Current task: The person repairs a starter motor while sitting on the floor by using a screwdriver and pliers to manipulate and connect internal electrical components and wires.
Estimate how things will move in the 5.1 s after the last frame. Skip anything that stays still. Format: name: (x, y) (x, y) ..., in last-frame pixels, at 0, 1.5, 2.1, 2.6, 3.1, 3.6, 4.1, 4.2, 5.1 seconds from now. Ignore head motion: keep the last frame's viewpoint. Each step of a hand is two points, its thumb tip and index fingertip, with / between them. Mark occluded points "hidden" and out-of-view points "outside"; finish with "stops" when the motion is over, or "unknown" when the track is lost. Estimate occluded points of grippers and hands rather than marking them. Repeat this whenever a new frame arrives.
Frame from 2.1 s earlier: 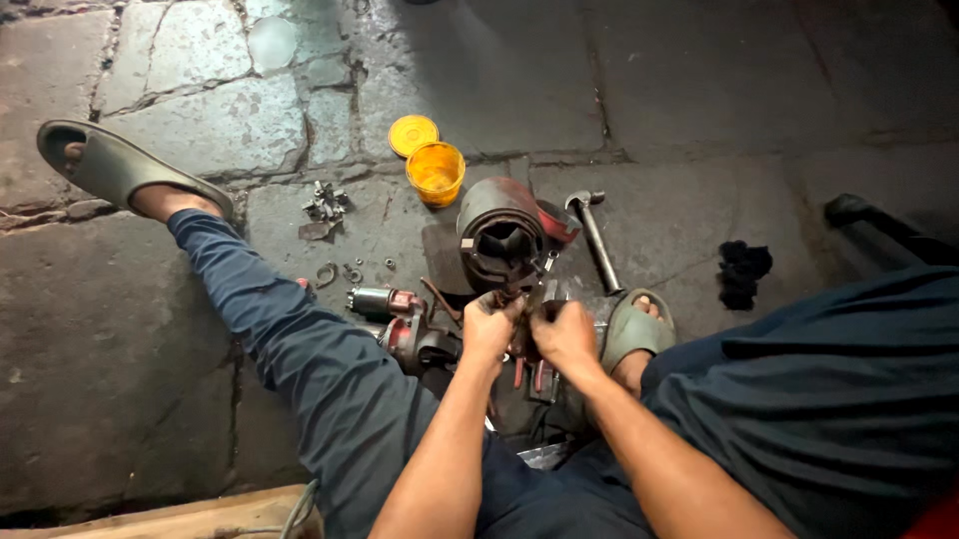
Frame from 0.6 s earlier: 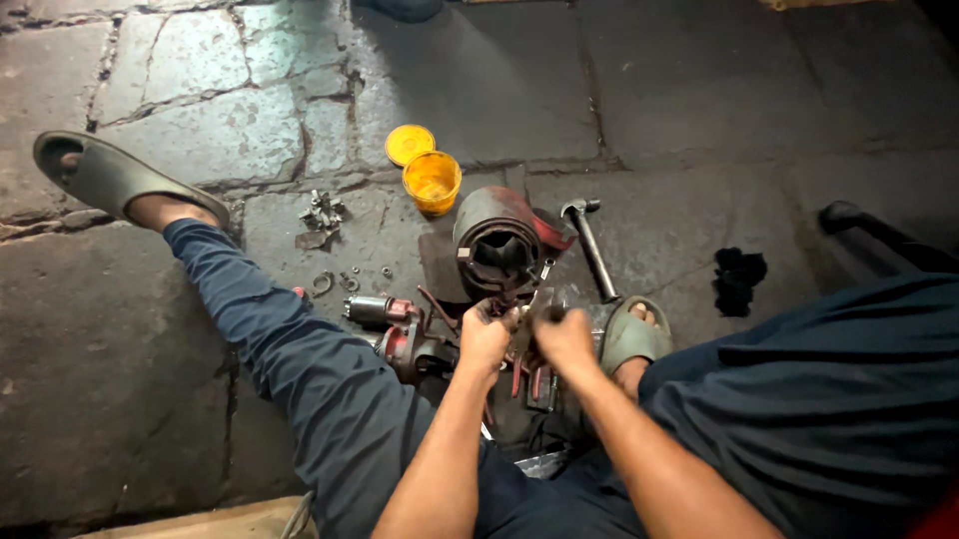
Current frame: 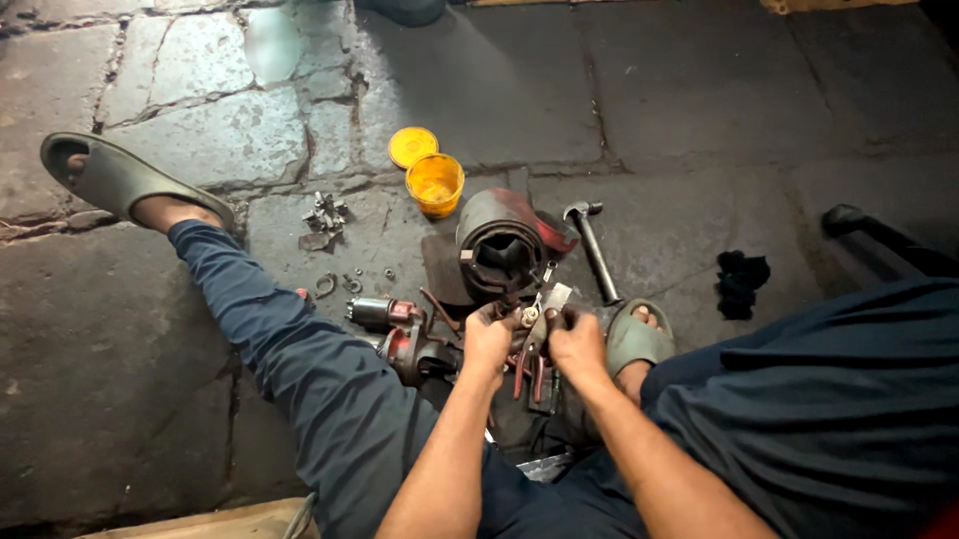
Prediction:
right hand: (551, 309)/(552, 309) (544, 318)/(540, 335) (547, 319)/(557, 328) (548, 319)/(545, 332) (545, 311)/(550, 321) (541, 308)/(544, 322) (541, 311)/(547, 325) (535, 315)/(543, 323) (543, 314)/(554, 322)

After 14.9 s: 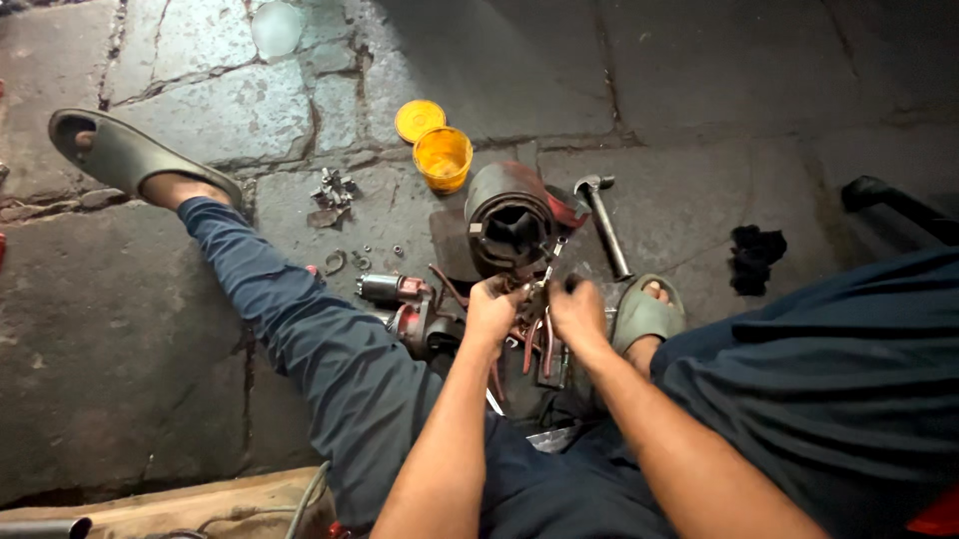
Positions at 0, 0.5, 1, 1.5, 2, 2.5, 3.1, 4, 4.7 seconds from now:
flat metal file: (550, 292) (552, 291) (546, 285) (536, 298) (536, 296) (549, 287) (533, 303) (544, 293) (558, 284)
right hand: (547, 282)/(552, 288) (547, 287)/(552, 292) (537, 292)/(544, 298) (530, 301)/(541, 311) (526, 305)/(537, 311) (535, 296)/(544, 305) (528, 304)/(538, 315) (538, 298)/(550, 305) (558, 289)/(556, 292)

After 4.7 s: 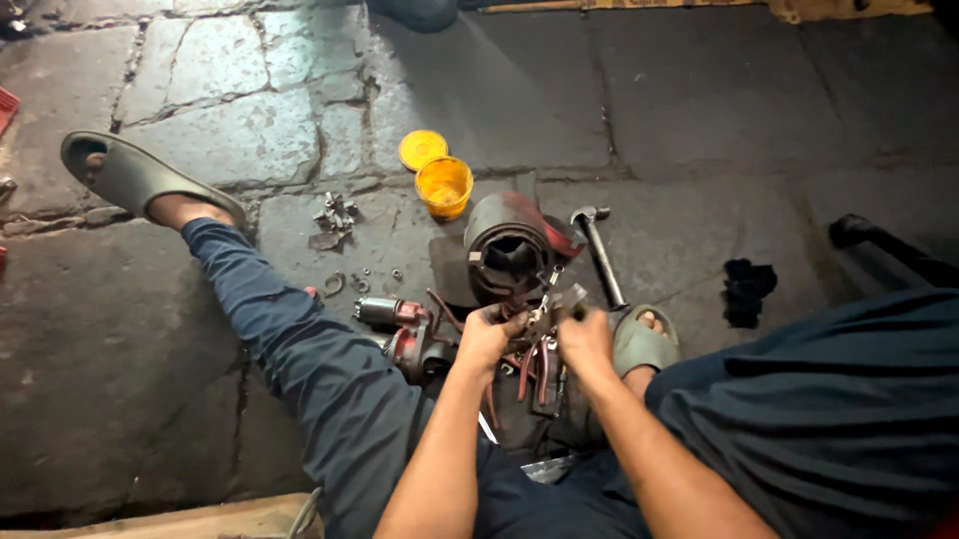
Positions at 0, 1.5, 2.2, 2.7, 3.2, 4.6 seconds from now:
flat metal file: (559, 307) (565, 303) (569, 309) hidden hidden (545, 343)
left hand: (525, 317)/(527, 313) (528, 327)/(531, 308) (534, 339)/(532, 322) (517, 279)/(515, 265) (523, 294)/(520, 285) (535, 318)/(536, 311)

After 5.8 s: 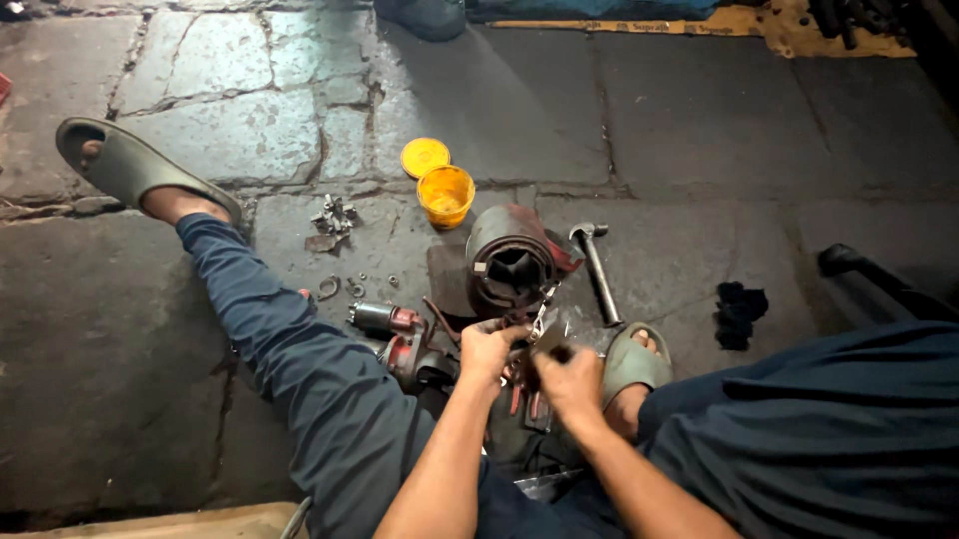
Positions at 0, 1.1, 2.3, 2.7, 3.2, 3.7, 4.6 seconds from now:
right hand: (539, 352)/(543, 349) (539, 355)/(546, 352) (547, 351)/(550, 349) (555, 337)/(562, 343) (560, 334)/(553, 346) (555, 332)/(559, 342) (558, 327)/(563, 342)

